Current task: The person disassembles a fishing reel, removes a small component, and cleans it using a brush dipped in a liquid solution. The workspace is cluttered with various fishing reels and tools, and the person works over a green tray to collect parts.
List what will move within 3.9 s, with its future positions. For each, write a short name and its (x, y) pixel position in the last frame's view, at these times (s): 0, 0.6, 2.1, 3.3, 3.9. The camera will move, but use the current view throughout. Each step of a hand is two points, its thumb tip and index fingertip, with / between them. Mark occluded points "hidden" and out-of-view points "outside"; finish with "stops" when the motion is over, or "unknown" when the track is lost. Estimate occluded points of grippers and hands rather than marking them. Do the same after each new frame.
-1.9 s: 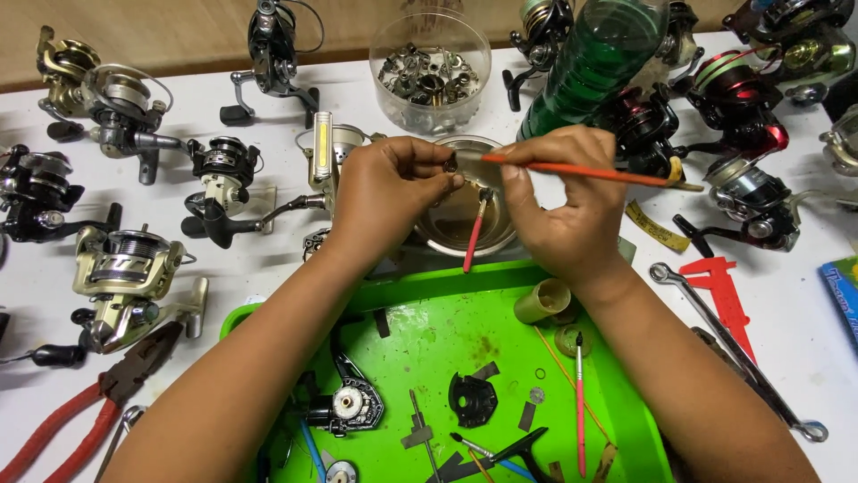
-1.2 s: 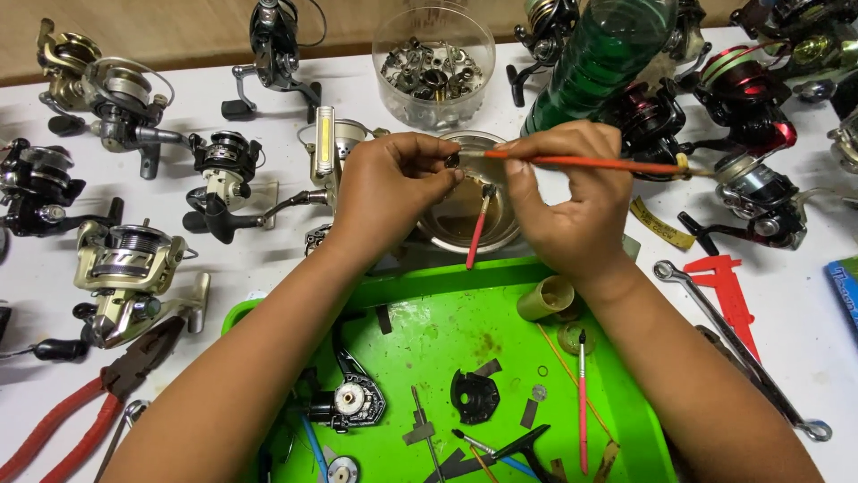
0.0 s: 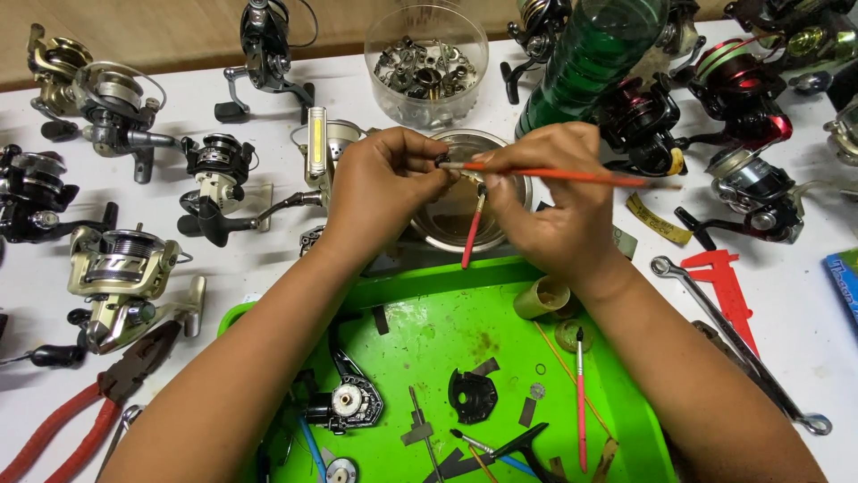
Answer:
orange-handled paintbrush: (558, 174) (574, 169) (579, 157) (567, 170) (573, 164)
right hand: (492, 168)/(489, 168) (509, 158)/(506, 156) (512, 154)/(512, 155) (495, 162)/(497, 164) (504, 155)/(504, 155)

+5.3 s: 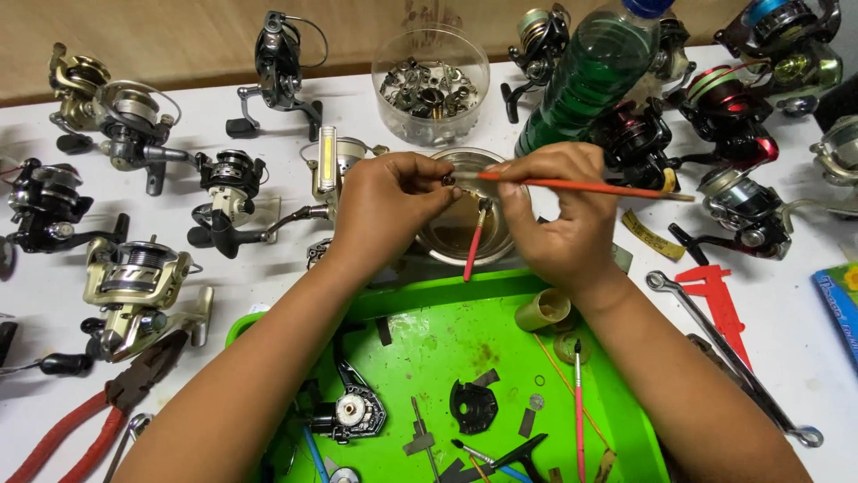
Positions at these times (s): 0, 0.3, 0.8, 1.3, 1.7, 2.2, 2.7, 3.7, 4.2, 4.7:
orange-handled paintbrush: (572, 185) (562, 189) (561, 185) (563, 186) (573, 181) (572, 178) (564, 188) (595, 168) (518, 164) (570, 156)
left hand: (450, 193)/(451, 170) (451, 197)/(452, 173) (449, 194)/(447, 170) (450, 193)/(447, 169) (452, 192)/(449, 168) (451, 191)/(452, 163) (446, 190)/(452, 160) (451, 170)/(452, 159) (449, 176)/(453, 154) (454, 181)/(456, 156)
right hand: (504, 178)/(504, 179) (498, 184)/(499, 183) (500, 184)/(498, 180) (501, 184)/(499, 183) (510, 176)/(507, 175) (514, 173)/(512, 171) (503, 178)/(501, 181) (528, 164)/(529, 163) (493, 191)/(492, 190) (524, 163)/(521, 159)

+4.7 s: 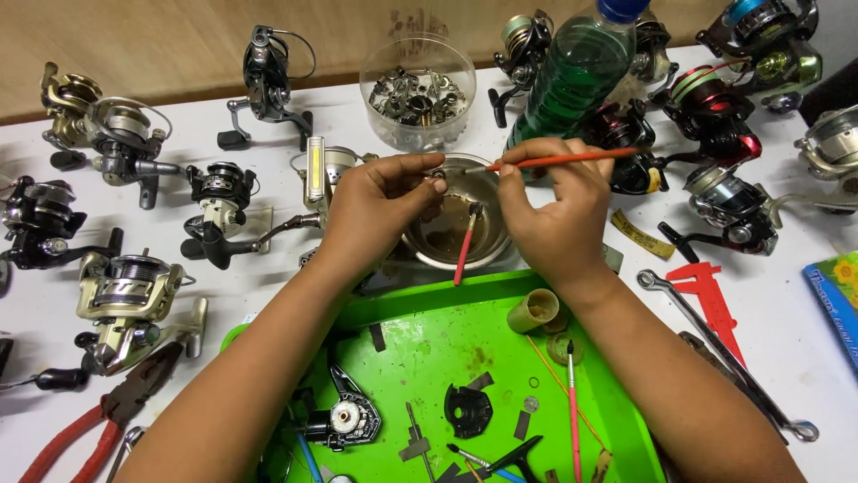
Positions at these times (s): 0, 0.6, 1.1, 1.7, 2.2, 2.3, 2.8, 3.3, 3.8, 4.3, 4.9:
orange-handled paintbrush: (552, 160) (565, 187) (555, 188) (545, 194) (542, 197) (556, 184) (554, 189) (545, 196) (544, 193) (544, 192) (556, 188)
right hand: (508, 168)/(505, 164) (504, 176)/(502, 175) (493, 180)/(493, 180) (482, 187)/(482, 186) (480, 189)/(479, 190) (494, 179)/(491, 179) (491, 182)/(488, 182) (479, 187)/(481, 189) (482, 187)/(482, 187) (482, 184)/(482, 184) (493, 179)/(491, 180)

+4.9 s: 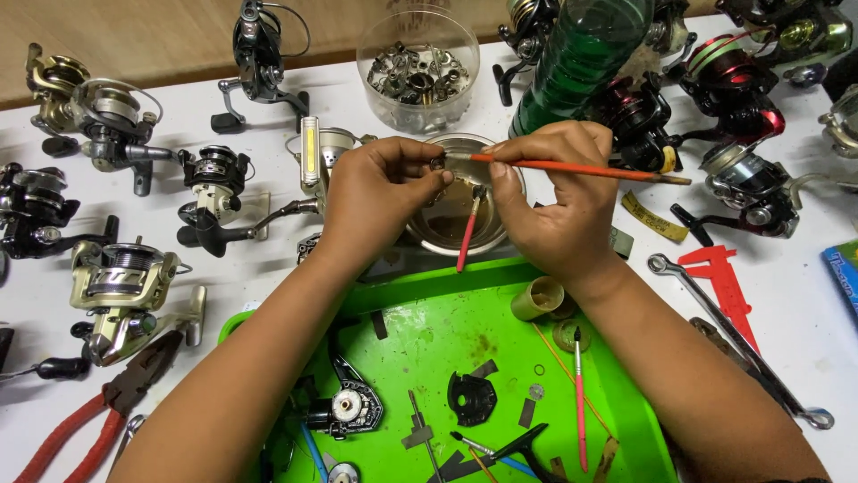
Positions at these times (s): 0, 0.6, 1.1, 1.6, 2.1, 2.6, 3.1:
orange-handled paintbrush: (566, 168) (551, 180) (555, 174) (559, 172) (582, 160) (508, 145) (525, 140)
right hand: (498, 158)/(496, 159) (478, 173)/(481, 172) (482, 171)/(486, 168) (491, 164)/(491, 163) (518, 153)/(510, 150) (486, 180)/(491, 178) (496, 166)/(493, 167)

